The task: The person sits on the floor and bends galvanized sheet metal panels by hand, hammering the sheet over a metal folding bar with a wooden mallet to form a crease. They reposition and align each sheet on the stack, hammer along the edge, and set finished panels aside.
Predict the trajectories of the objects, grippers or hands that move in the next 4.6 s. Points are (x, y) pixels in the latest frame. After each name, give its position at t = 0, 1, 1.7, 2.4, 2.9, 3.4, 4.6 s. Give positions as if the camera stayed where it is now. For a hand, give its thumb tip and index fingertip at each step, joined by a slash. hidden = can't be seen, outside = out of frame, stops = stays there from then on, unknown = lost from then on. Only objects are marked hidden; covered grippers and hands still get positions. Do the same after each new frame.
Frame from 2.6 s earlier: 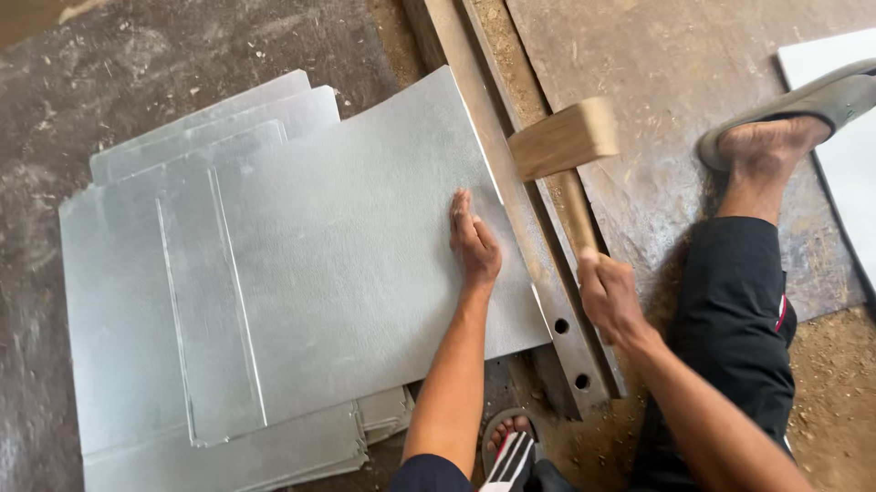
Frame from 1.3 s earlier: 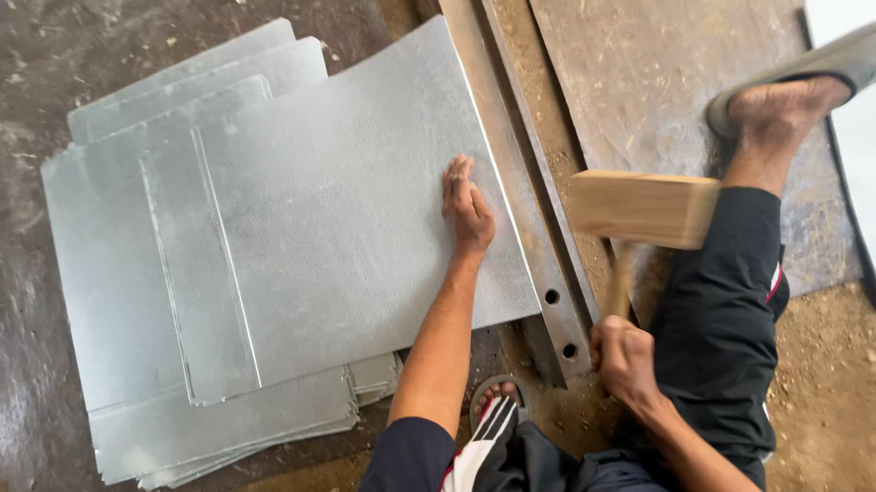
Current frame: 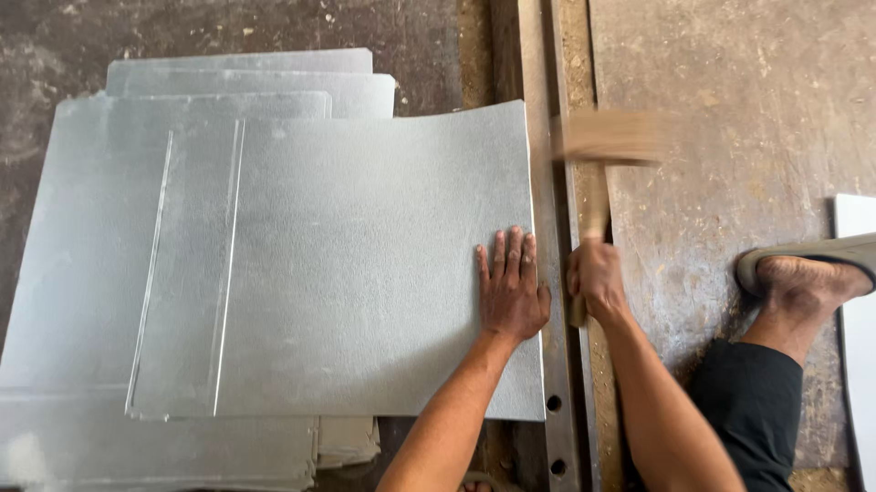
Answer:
wooden mallet: (600, 171) (573, 209) (623, 301) (700, 375) (712, 421) (741, 470) (737, 443)
creased galvanized sheet metal panel: (349, 267) (340, 267) (346, 288) (354, 291) (370, 294) (392, 295) (433, 335)
left hand: (542, 282)/(527, 233) (532, 283)/(510, 234) (510, 293)/(514, 259) (516, 297)/(521, 268) (529, 301)/(533, 273) (545, 304)/(550, 277) (455, 481)/(467, 485)
right hand: (602, 235)/(591, 253) (585, 271)/(578, 286) (616, 356)/(607, 378) (642, 416)/(615, 441) (648, 469)/(625, 490) outside (608, 387)/(617, 415)

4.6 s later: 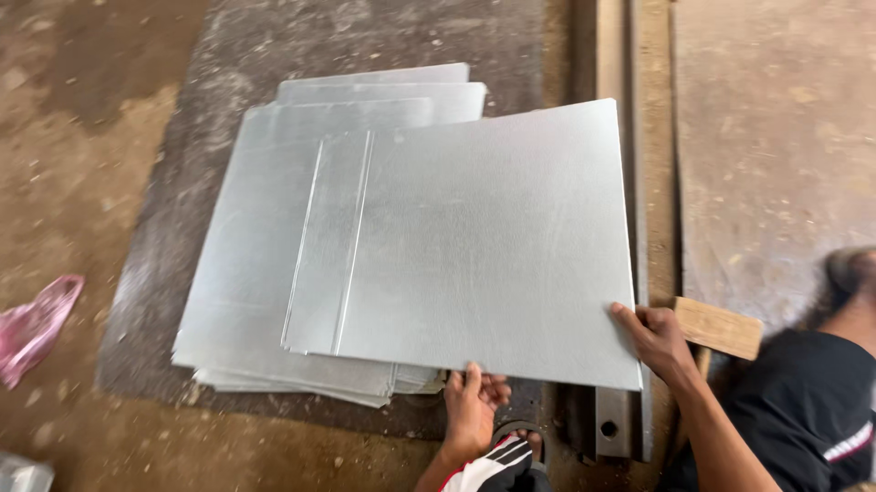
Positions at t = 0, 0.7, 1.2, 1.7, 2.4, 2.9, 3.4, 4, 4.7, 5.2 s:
wooden mallet: (709, 344) (709, 344) (709, 344) (709, 344) (710, 329) (643, 379) (762, 460) (663, 408) (691, 397) (673, 398)
creased galvanized sheet metal panel: (468, 246) (555, 214) (490, 230) (473, 201) (470, 187) (461, 206) (463, 203) (468, 202) (465, 202) (460, 206)
left hand: (472, 362)/(482, 370) (423, 263)/(428, 271) (355, 261)/(351, 264) (553, 261)/(547, 235) (599, 234)/(607, 219) (582, 260)/(592, 245) (583, 255)/(593, 243) stops
right hand: (619, 308)/(627, 339) (690, 340)/(718, 363) (623, 354)/(622, 389) (598, 322)/(597, 351) (676, 375)/(693, 386) (632, 473)/(620, 489) (654, 467)/(635, 469) (634, 483)/outside (664, 479)/outside (648, 477)/outside

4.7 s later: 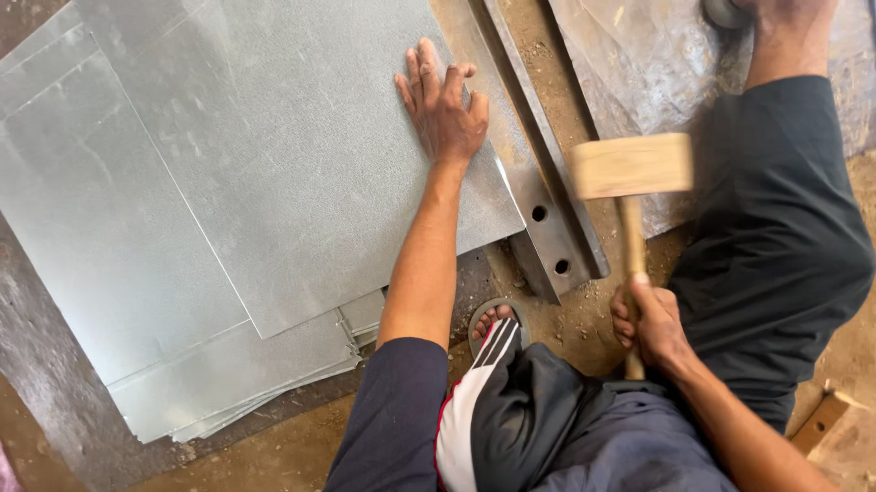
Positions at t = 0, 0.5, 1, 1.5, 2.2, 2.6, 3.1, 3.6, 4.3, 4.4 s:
wooden mallet: (630, 200) (614, 212) (597, 154) outside outside outside outside outside outside outside
creased galvanized sheet metal panel: (294, 116) (293, 124) (296, 99) (285, 89) (286, 72) (281, 66) (282, 71) (282, 67) (284, 77) (285, 81)
left hand: (468, 95)/(471, 73) (467, 96)/(469, 72) (469, 64)/(422, 24) (462, 46)/(414, 4) (457, 48)/(416, 6) (457, 44)/(415, 5) (454, 47)/(413, 11) stops
right hand: (634, 280)/(624, 312) (620, 287)/(611, 323) (604, 230)/(610, 270) outside/(521, 45) (507, 7)/(516, 57) outside (523, 6)/(524, 63) outside/(530, 23) (512, 8)/(515, 48) outside/(523, 41)

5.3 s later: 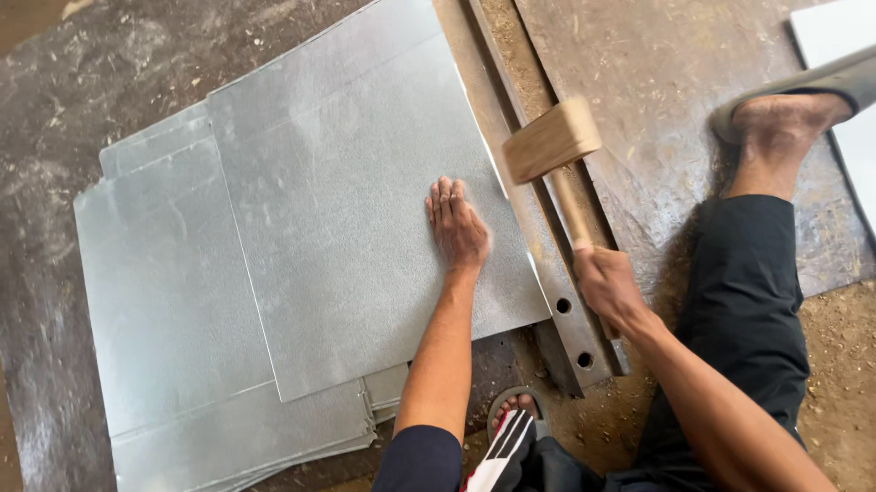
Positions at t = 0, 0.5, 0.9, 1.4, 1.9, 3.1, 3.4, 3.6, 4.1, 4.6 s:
wooden mallet: (560, 171) (593, 244) (623, 289) (652, 216) (629, 132) (601, 140) (642, 158) (624, 180) (642, 208) (667, 227)
left hand: (463, 207)/(457, 182) (463, 217)/(458, 190) (466, 212)/(457, 186) (471, 200)/(458, 173) (470, 197)/(458, 169) (465, 188)/(454, 163) (468, 191)/(455, 167) stops
right hand: (577, 252)/(582, 288) (608, 327)/(611, 366) (635, 359)/(625, 387) (619, 291)/(608, 320) (591, 217)/(584, 245) (589, 210)/(584, 227) (615, 230)/(604, 251) (606, 246)/(598, 265) (623, 277)/(612, 301) (643, 307)/(634, 330)

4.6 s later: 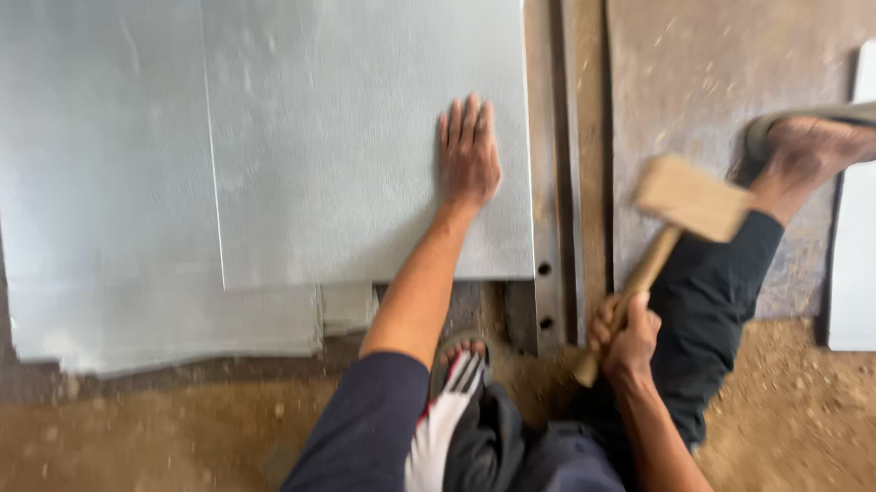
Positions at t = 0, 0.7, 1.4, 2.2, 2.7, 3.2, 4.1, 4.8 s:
wooden mallet: (673, 230) (618, 267) (588, 253) (584, 240) (604, 139) outside outside outside
creased galvanized sheet metal panel: (370, 98) (372, 103) (375, 83) (379, 145) (383, 134) (377, 126) stops
left hand: (487, 132)/(484, 100) (489, 138)/(486, 104) (543, 126)/(528, 80) (534, 185)/(534, 149) (553, 77)/(513, 6) (528, 29)/outside stops
right hand: (619, 299)/(602, 318) (610, 338)/(592, 366) (592, 312)/(584, 346) (586, 305)/(576, 339) (607, 212)/(596, 238) (583, 72)/(576, 113) (582, 30)/(572, 76) (581, 49)/(565, 86)

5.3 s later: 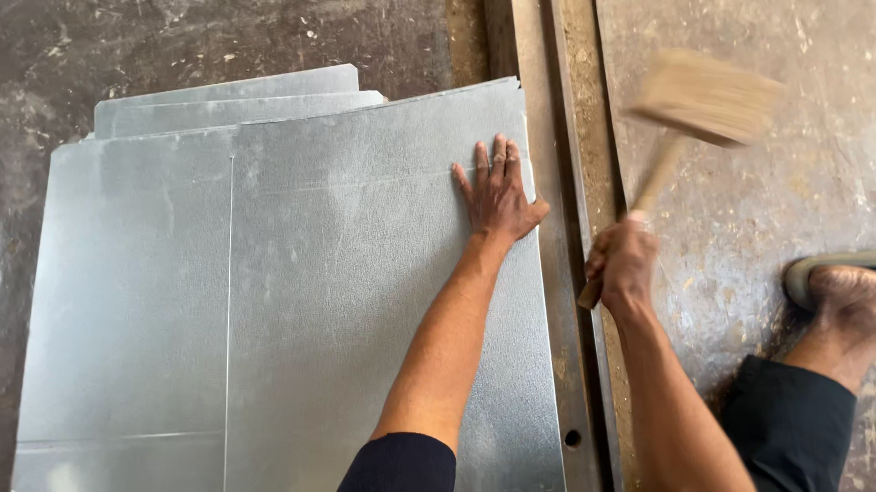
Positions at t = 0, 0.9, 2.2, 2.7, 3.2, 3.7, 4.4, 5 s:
wooden mallet: (680, 134) (580, 181) (619, 130) (625, 167) (678, 229) (653, 262) (677, 197) (656, 151)
left hand: (538, 208)/(508, 143) (513, 222)/(510, 145) stops
right hand: (616, 221)/(601, 246) (611, 265)/(602, 305) (612, 250)/(615, 276) (603, 251)/(591, 272) (615, 310)/(603, 327) (611, 338)/(601, 359) (636, 264)/(616, 278) (610, 229)/(599, 246)

